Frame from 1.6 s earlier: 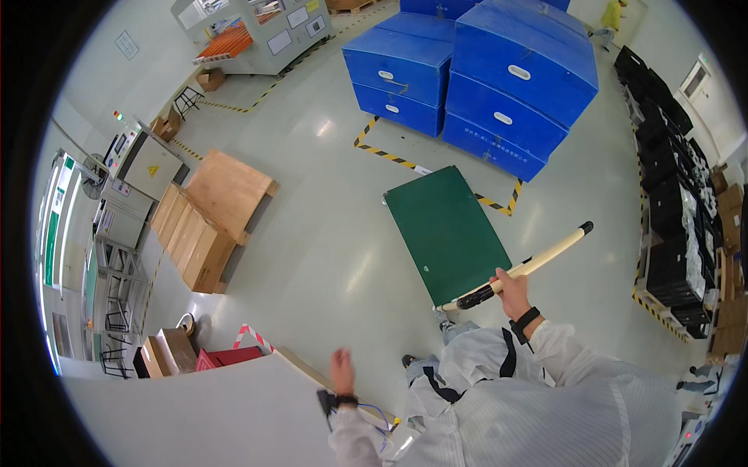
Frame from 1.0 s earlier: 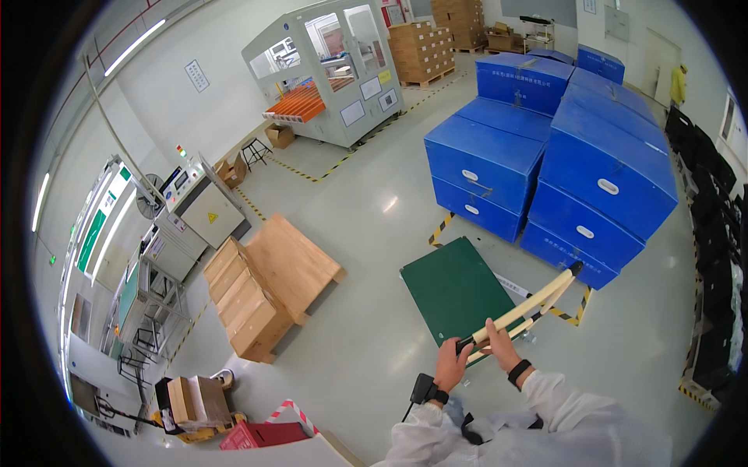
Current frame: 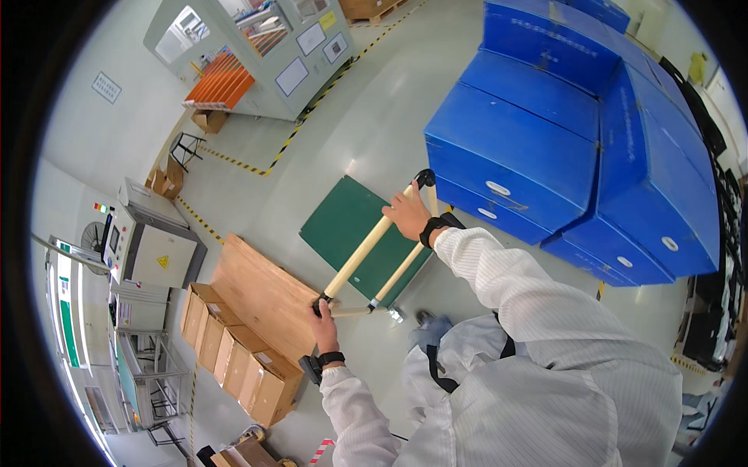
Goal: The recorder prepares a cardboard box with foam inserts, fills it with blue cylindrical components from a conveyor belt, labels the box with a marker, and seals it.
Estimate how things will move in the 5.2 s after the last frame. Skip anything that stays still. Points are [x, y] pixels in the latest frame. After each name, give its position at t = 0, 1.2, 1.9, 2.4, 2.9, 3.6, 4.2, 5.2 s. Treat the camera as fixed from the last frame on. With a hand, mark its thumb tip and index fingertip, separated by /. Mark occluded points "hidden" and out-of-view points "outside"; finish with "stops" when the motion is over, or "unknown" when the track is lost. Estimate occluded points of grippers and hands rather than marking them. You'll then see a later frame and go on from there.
green platform cart: [358, 238] [270, 177] [242, 168] [229, 166] [218, 167] [221, 158] [215, 156] [213, 157]
left hand: [322, 302]/[322, 301] [246, 132]/[245, 136] [206, 128]/[207, 132] [178, 166]/[173, 169] [175, 155]/[173, 154] [161, 179]/[163, 181] [158, 167]/[159, 170] [176, 146]/[177, 146]
right hand: [397, 215]/[389, 211] [262, 132]/[246, 131] [210, 130]/[206, 135] [201, 139]/[201, 136] [198, 127]/[196, 124] [187, 126]/[191, 117] [179, 145]/[179, 134] [148, 187]/[149, 189]

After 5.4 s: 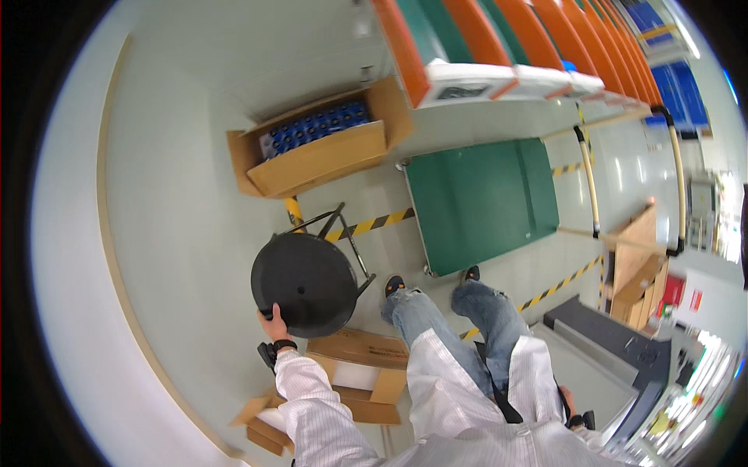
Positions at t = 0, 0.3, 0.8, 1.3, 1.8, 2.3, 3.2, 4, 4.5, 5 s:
green platform cart: [485, 203] [485, 203] [485, 203] [485, 203] [482, 205] [471, 207] [469, 243] [433, 247] stops
black round stool: [305, 284] [317, 274] [371, 260] stops
large cardboard box with foam lining: [356, 374] [356, 374] [356, 374] [356, 374] [356, 374] [356, 374] [356, 374] [356, 374] [359, 374] [402, 389]
left hand: [271, 302]/[259, 301] [285, 295]/[286, 291] [294, 258]/[300, 244] [479, 190]/[468, 174] [424, 183]/[418, 182] [414, 196]/[413, 192] [412, 232]/[412, 226] [413, 209]/[411, 206] [402, 198]/[401, 193] [402, 232]/[403, 227]
right hand: [555, 391]/[550, 388] [550, 386]/[545, 384] [581, 323]/[579, 318] [495, 279]/[490, 280] [410, 250]/[433, 246] [390, 253]/[416, 251] [389, 283]/[395, 285] [334, 354]/[331, 365] [367, 328]/[369, 342] [365, 411]/[369, 413]

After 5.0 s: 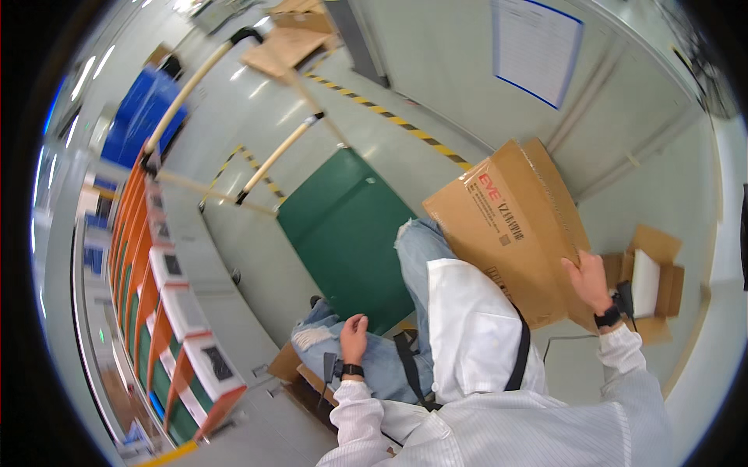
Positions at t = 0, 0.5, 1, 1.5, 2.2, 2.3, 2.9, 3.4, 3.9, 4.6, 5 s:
large cardboard box with foam lining: [514, 233] [321, 181] [309, 230] [300, 231] [307, 226] stops
cardboard box with protruding foam sheets: [646, 284] [646, 284] [646, 284] [646, 284] [646, 284] [646, 284] [641, 290] [628, 290] [609, 265] [564, 251] [482, 210]
left hand: [362, 320]/[361, 317] [357, 321]/[358, 317] [357, 328]/[356, 325] [357, 334]/[356, 331] [351, 319]/[353, 318] [347, 321]/[348, 321] [348, 335]/[346, 335] [354, 335]/[350, 332] [374, 328]/[368, 323] [385, 340]/[380, 336] [361, 352]/[360, 347]
right hand: [564, 264]/[567, 254] [382, 195]/[355, 192] [361, 250]/[345, 252] [338, 249]/[323, 249] [598, 260]/[608, 259] [605, 269]/[616, 270] [637, 314]/[639, 327] [611, 341]/[610, 338] [571, 319]/[571, 311] [541, 257]/[531, 247] [472, 219]/[465, 210]

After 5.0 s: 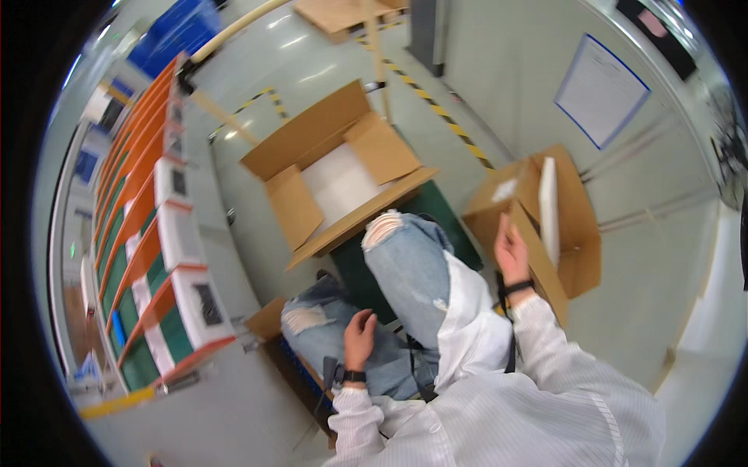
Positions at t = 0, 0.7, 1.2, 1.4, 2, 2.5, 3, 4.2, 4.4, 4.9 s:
cardboard box with protruding foam sheets: [538, 222] [510, 169] stops
roll of masking tape: [159, 451] [159, 451] [158, 460] [155, 461] [258, 372] [251, 371] [249, 375] [248, 395] [251, 392] [249, 387]
left hand: [373, 317]/[372, 311] [241, 325]/[236, 320] [178, 462]/[170, 462] [173, 455]/[167, 459] [306, 375]/[292, 371] [301, 376]/[285, 368] [302, 380]/[286, 372] [292, 397]/[278, 388] [291, 395]/[279, 387] [289, 388]/[273, 377]
right hand: [517, 226]/[512, 216] [443, 171]/[439, 169] [356, 233]/[354, 231] [324, 302]/[317, 297] [294, 378]/[273, 364] [288, 367]/[278, 360] [285, 368]/[276, 362] [279, 379]/[269, 371] [284, 380]/[280, 375] [284, 381]/[274, 364]

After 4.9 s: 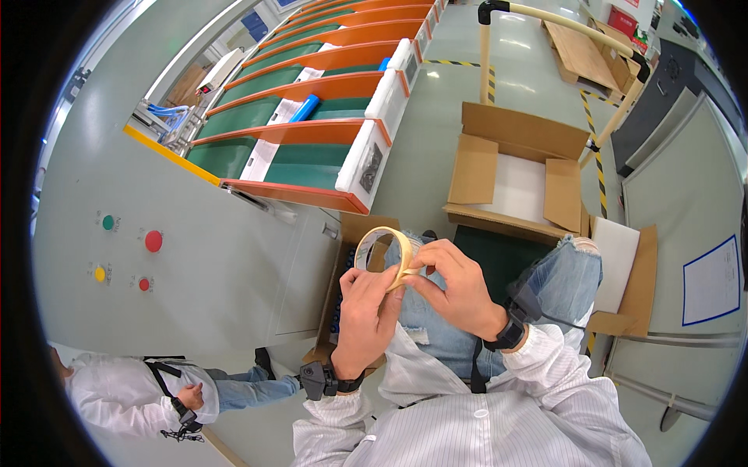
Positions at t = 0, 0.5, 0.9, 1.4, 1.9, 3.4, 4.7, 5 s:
roll of masking tape: [383, 259] [378, 258] [371, 263] [353, 270] [164, 245] hidden [155, 245] [155, 245]
small piece of masking tape: hidden [396, 281] [403, 275] [343, 275] [440, 264] [512, 195] [518, 195] [518, 195]
black marker pen: hidden hidden hidden hidden hidden hidden [286, 381] [302, 442]
left hand: [401, 290]/[399, 270] [389, 284]/[387, 272] [388, 280]/[386, 270] [362, 279]/[365, 279] [179, 256]/[173, 253] [471, 181]/[461, 175] [501, 197]/[500, 185] [537, 267]/[539, 258]
right hand: [408, 280]/[418, 259] [406, 282]/[415, 277] [404, 275]/[405, 264] [374, 278]/[372, 276] [459, 263]/[465, 261] [511, 205]/[517, 201] [533, 195]/[535, 194] [334, 405]/[310, 392]

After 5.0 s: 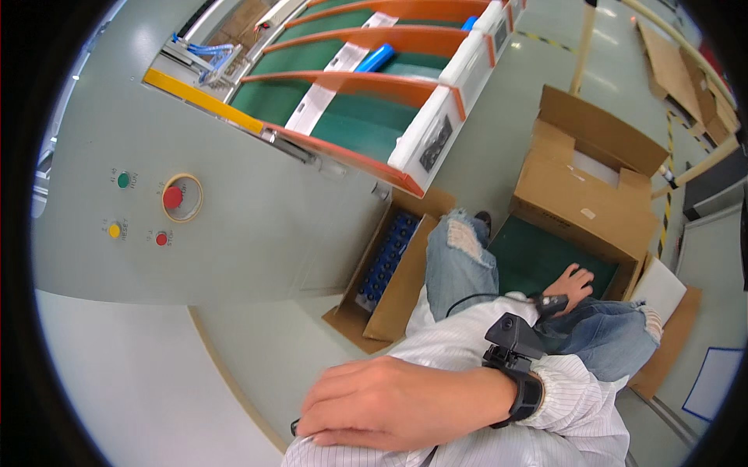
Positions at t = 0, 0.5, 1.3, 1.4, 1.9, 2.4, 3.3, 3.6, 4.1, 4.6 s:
black marker pen: [296, 427] [459, 304] [588, 251] [577, 240] [585, 240] [580, 244] [606, 247] [578, 254] [562, 268] [430, 248]
black marker cap: hidden hidden hidden hidden [555, 183] [555, 179] [544, 214] [545, 211] [535, 248] hidden
left hand: [583, 293]/[588, 283] [566, 265]/[569, 254] [569, 200]/[571, 177] [570, 200]/[572, 174] [568, 194]/[561, 170] [567, 191]/[559, 174] [555, 197]/[561, 205] [543, 184]/[567, 187] [529, 216]/[555, 221] [399, 214]/[416, 216]
right hand: [332, 445]/[310, 423] [483, 383]/[422, 316] [594, 247]/[595, 232] [594, 241]/[597, 225] [586, 218]/[589, 221] [582, 222]/[585, 226] [609, 223]/[610, 223] [584, 234]/[586, 233] [542, 262]/[548, 256] [508, 284]/[512, 267]

